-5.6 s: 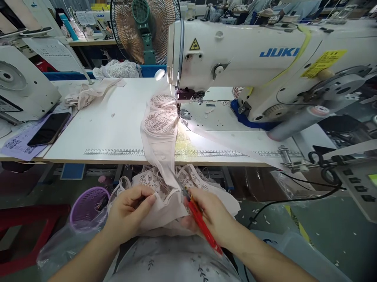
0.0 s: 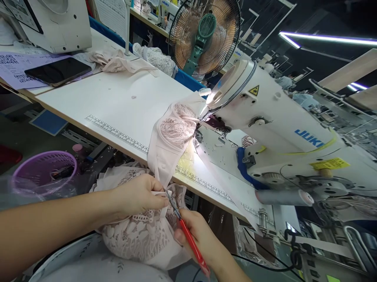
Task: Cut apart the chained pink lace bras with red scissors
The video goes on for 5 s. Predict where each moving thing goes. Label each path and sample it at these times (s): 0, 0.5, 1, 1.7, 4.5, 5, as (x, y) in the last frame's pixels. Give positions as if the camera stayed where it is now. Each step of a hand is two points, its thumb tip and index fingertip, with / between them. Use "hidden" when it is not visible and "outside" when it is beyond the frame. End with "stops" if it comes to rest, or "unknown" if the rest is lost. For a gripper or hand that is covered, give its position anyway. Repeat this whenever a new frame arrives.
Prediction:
red and yellow handled scissors: (183, 226) (191, 227) (185, 233) (187, 232) (183, 267) (92, 262)
pink lace bra: (144, 235) (146, 238) (137, 247) (139, 252) (104, 268) (53, 259)
left hand: (169, 203)/(157, 208) (164, 203)/(152, 213) (152, 221)/(155, 230) (156, 234)/(155, 243) (91, 216)/(88, 213) unknown
right hand: (173, 233)/(186, 232) (178, 230)/(185, 228) (169, 239)/(191, 237) (178, 240)/(200, 241) (172, 257)/(175, 249) (107, 269)/(110, 270)

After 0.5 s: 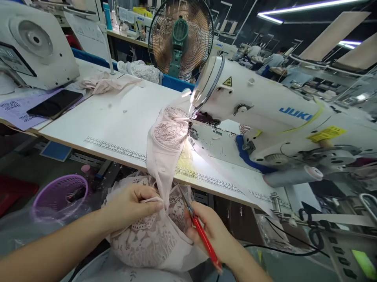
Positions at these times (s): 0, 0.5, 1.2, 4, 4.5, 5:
red and yellow handled scissors: (197, 224) (192, 232) (194, 229) (197, 265) (108, 273) (240, 230)
pink lace bra: (154, 241) (146, 251) (149, 256) (119, 275) (73, 273) (154, 237)
left hand: (165, 205)/(157, 217) (154, 223)/(158, 232) (159, 235)/(161, 245) (99, 228)/(97, 226) unknown
right hand: (183, 229)/(193, 226) (177, 240)/(199, 235) (186, 239)/(207, 237) (184, 257)/(186, 249) (124, 277)/(125, 277) (227, 228)/(233, 229)

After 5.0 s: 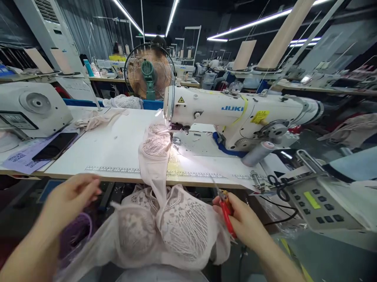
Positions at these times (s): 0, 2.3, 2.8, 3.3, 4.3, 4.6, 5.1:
red and yellow handled scissors: (224, 207) (159, 190) (142, 222) (163, 193) (152, 178) (150, 178) (141, 178)
pink lace bra: (155, 150) (113, 205) (137, 197) (138, 233) (158, 217) stops
right hand: (214, 208)/(221, 208) (157, 196)/(161, 193) (155, 230)/(154, 222) (170, 198)/(169, 195) (156, 185)/(162, 182) (156, 183)/(161, 178) (157, 181)/(157, 177)

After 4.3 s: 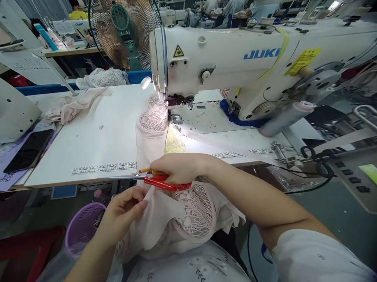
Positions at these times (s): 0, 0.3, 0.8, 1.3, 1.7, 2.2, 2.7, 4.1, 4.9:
red and yellow handled scissors: (152, 179) (148, 179) (137, 183) (172, 180) (170, 211) (183, 219) (201, 230) (187, 221) (194, 228)
pink lace bra: (168, 219) (172, 217) (171, 217) (158, 223) (148, 229) (150, 232) (171, 247) (159, 240) (159, 238)
left hand: (144, 201)/(142, 207) (147, 199)/(143, 204) (144, 195)/(141, 198) (136, 189)/(140, 191) (133, 192)/(135, 199) (134, 194)/(136, 204) (161, 237)/(167, 228) (102, 243)/(119, 251) (119, 225)/(118, 230)
right hand: (159, 185)/(166, 181) (158, 183)/(164, 177) (158, 180)/(157, 178) (157, 197)/(165, 186) (164, 226)/(179, 219) unknown

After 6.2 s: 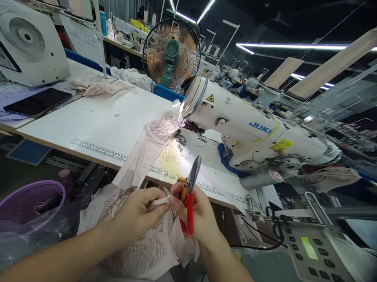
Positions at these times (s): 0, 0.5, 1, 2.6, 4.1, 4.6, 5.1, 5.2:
red and yellow handled scissors: (188, 197) (183, 213) (179, 226) (220, 225) (186, 216) (143, 220) (170, 227) (170, 213)
pink lace bra: (150, 247) (144, 242) (144, 241) (144, 215) hidden hidden hidden hidden
pink lace bra: (154, 139) (154, 139) (154, 139) (154, 139) (129, 201) (121, 206) (125, 244) (131, 241)
left hand: (170, 206)/(163, 211) (166, 203)/(156, 207) (165, 201)/(153, 204) (122, 144)/(123, 142) unknown

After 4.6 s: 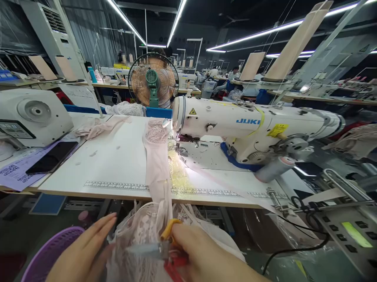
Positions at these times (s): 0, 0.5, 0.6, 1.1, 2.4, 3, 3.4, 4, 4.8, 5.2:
red and yellow handled scissors: (165, 249) (194, 251) (190, 234) (178, 223) (178, 211) (197, 263) (196, 257) (239, 263) (189, 257) (195, 254)
pink lace bra: (141, 239) (156, 279) (162, 275) (183, 265) (188, 259) (170, 258) (172, 262) (193, 267) (170, 276) (164, 269)
left hand: (115, 252)/(127, 224) (112, 259)/outside (115, 252)/(101, 274) (167, 238)/(172, 239) (175, 224)/(174, 230) (166, 224)/(161, 235) (166, 224)/(161, 237) (157, 253)/(164, 246) (157, 257)/(159, 266) (114, 246)/(124, 239)
right hand: (177, 260)/(180, 256) (205, 258)/(205, 261) (203, 240)/(204, 241) (189, 231)/(193, 228) (183, 223)/(192, 216) outside/(208, 273) (185, 268)/(203, 269) (218, 253)/(232, 264) (185, 264)/(196, 259) (197, 261)/(208, 256)

